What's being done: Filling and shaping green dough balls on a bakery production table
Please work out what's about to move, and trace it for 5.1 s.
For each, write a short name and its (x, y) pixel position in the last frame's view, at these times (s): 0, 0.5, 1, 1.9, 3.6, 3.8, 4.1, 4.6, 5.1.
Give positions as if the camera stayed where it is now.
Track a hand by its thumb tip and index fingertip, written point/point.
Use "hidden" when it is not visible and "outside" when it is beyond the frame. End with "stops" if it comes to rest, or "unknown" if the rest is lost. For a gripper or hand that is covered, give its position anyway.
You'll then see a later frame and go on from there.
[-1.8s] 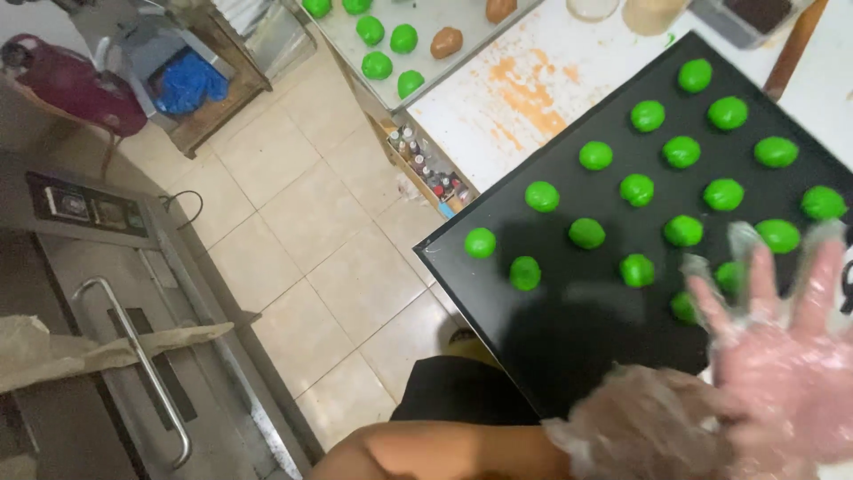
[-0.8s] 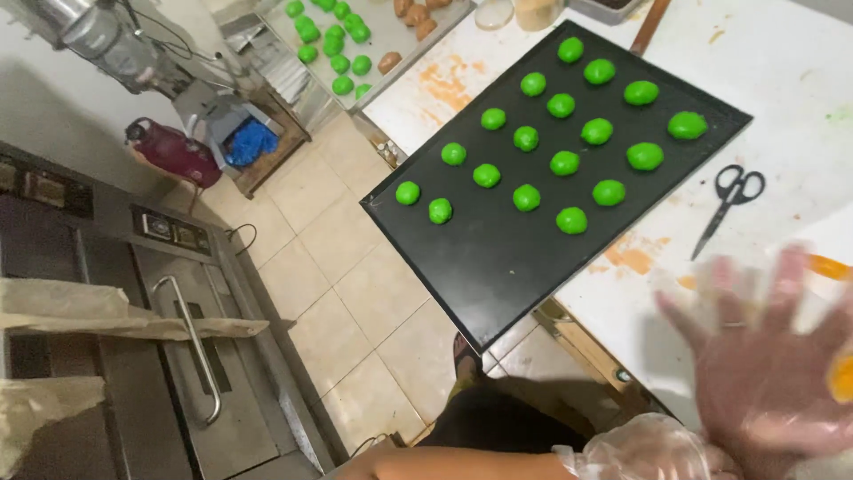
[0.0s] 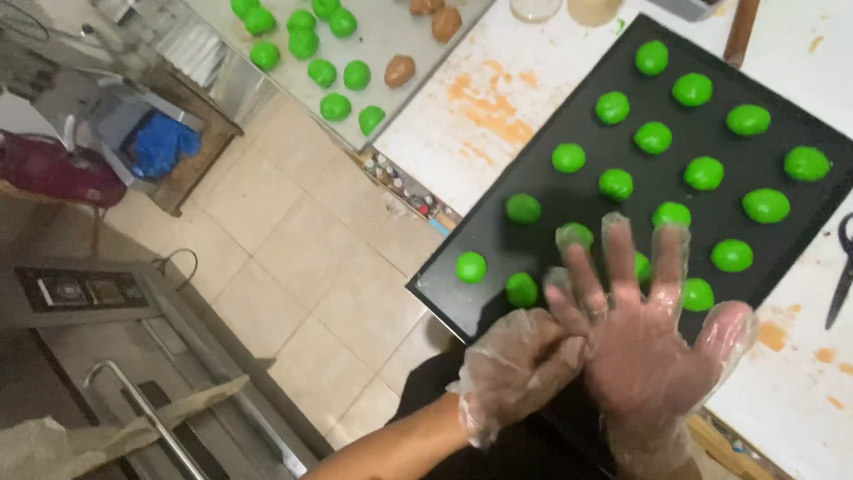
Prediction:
left hand: (589, 352)/(563, 369) (570, 358)/(548, 373) (497, 319)/(471, 344) (495, 343)/(467, 366) unknown
right hand: (745, 307)/(678, 225) (682, 304)/(630, 241) (541, 290)/(513, 272) (658, 248)/(643, 237) outside outside outside outside outside

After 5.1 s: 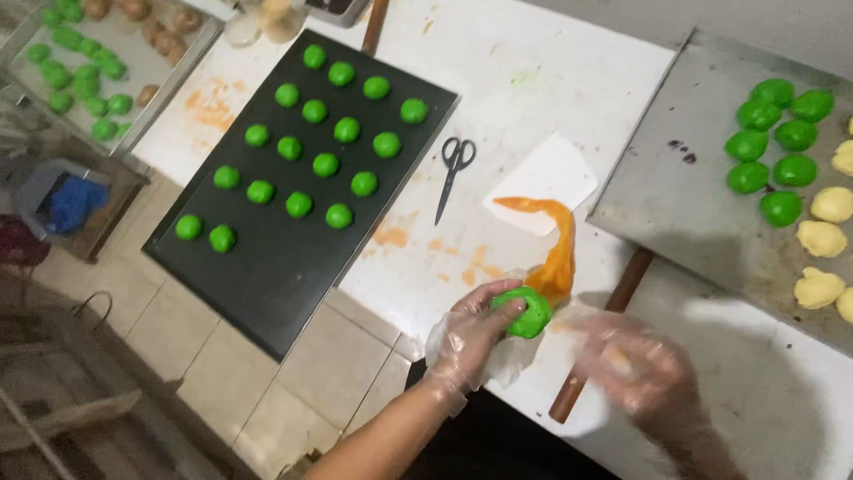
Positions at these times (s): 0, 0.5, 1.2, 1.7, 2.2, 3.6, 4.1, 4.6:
green dough ball: (522, 312) (478, 331) (392, 261) (374, 230) (364, 220) (404, 277) (399, 244) (435, 235)
orange piping bag: (558, 264) (558, 264) (558, 264) (558, 264) (558, 264) (536, 289) (543, 285) (513, 299)
left hand: (523, 303)/(521, 287) (485, 337)/(479, 305) (378, 258)/(404, 236) (342, 224)/(382, 202) (348, 195)/(380, 200) (400, 274)/(408, 259) (373, 223)/(407, 227) (397, 214)/(442, 215)
right hand: (578, 350)/(582, 316) (503, 320)/(492, 307) (421, 270)/(425, 246) (411, 238)/(425, 221) (387, 222)/(398, 208) (512, 250)/(489, 230) (490, 226)/(491, 214) (469, 255)/(474, 249)

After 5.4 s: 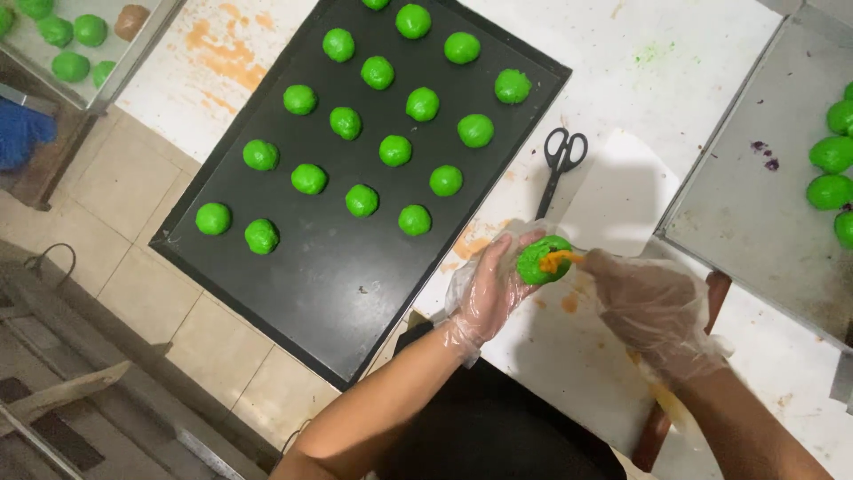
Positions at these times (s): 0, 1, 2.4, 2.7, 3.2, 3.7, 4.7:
green dough ball: (542, 260) (530, 258) (579, 300) (577, 309) (568, 305) (564, 310) (538, 297)
orange piping bag: (637, 347) (643, 322) (657, 295) stops
left hand: (509, 234)/(544, 232) (513, 233)/(532, 229) (549, 273)/(570, 276) (562, 286)/(588, 285) (573, 310)/(584, 286) (577, 310)/(587, 291) (539, 310)/(550, 286)
right hand: (585, 259)/(613, 289) (612, 237)/(611, 211) (609, 306)/(613, 289) (559, 336)/(594, 294) (588, 311)/(585, 291) (552, 332)/(543, 271) (567, 328)/(552, 287)

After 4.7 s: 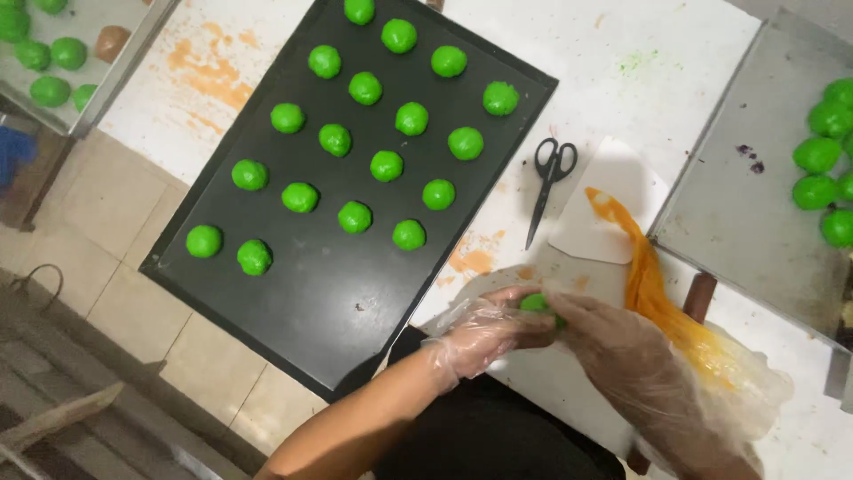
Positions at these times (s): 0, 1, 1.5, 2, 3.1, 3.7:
green dough ball: (538, 309) (523, 296) (522, 298) (540, 309) (521, 329) (384, 392)
left hand: (540, 322)/(549, 296) (524, 308)/(538, 279) (520, 316)/(541, 291) (538, 322)/(556, 297) (511, 350)/(522, 304) (375, 398)/(388, 363)
right hand: (570, 340)/(552, 300) (554, 319)/(539, 295) (567, 316)/(541, 294) (581, 340)/(563, 320) (571, 337)/(532, 327) (404, 345)/(396, 303)

